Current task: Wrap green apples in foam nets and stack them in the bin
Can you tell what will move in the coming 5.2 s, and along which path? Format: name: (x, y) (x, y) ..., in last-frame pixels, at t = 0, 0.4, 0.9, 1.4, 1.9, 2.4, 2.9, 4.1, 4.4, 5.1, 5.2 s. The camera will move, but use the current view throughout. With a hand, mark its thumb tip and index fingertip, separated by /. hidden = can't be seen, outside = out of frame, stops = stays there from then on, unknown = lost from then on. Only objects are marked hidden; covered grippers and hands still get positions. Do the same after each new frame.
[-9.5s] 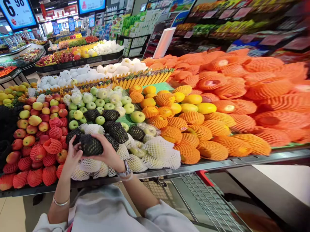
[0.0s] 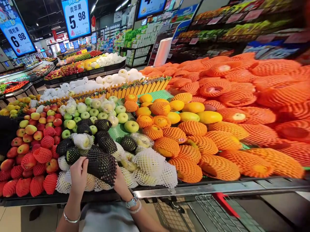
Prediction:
black foam net: (101, 165) (101, 171) (102, 167) (110, 138) (105, 141) stops
green apple: (98, 164) (98, 170) (100, 167) (109, 137) (105, 141) stops
black foam net: hidden hidden hidden hidden outside outside (29, 156) (98, 167) (93, 166) (98, 174) (103, 170)
left hand: (86, 159)/(87, 159) (92, 167)/(93, 161) (96, 166)/(88, 155) (79, 160)/(81, 152) (1, 168)/outside (0, 167)/outside (31, 151)/(26, 149) (86, 165)/(84, 162) (76, 158)/(77, 156) (83, 158)/(86, 157) (73, 167)/(76, 165)
right hand: (102, 173)/(104, 159) (100, 175)/(98, 170) (107, 189)/(103, 156) (108, 144)/(116, 130) (119, 133)/(119, 130) (118, 135)/(120, 128) (119, 144)/(119, 137) (104, 161)/(100, 168) (105, 166)/(99, 156) (103, 164)/(105, 167) (110, 157)/(110, 159)

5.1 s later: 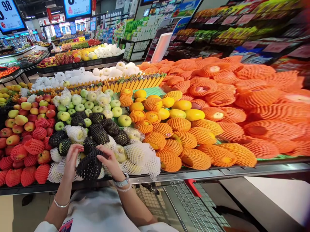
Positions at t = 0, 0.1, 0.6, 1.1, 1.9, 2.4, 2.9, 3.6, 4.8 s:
black foam net: (91, 165) (96, 161) (98, 155) (87, 153) (94, 164) (93, 165) (94, 166) (99, 172) (113, 172)
left hand: (76, 149)/(79, 148) (66, 158)/(69, 156) (78, 168)/(87, 164) (68, 159)/(66, 158) (80, 159)/(86, 167) (78, 160)/(72, 159) (88, 176)/(89, 171) (99, 183)/(98, 178) (107, 191)/(110, 177)
right hand: (96, 155)/(98, 158) (103, 149)/(102, 150) (108, 148)/(102, 153) (94, 153)/(95, 155) (101, 158)/(105, 166) (105, 165)/(106, 170) (102, 166)/(103, 169) (102, 164)/(102, 171) (110, 160)/(101, 161)

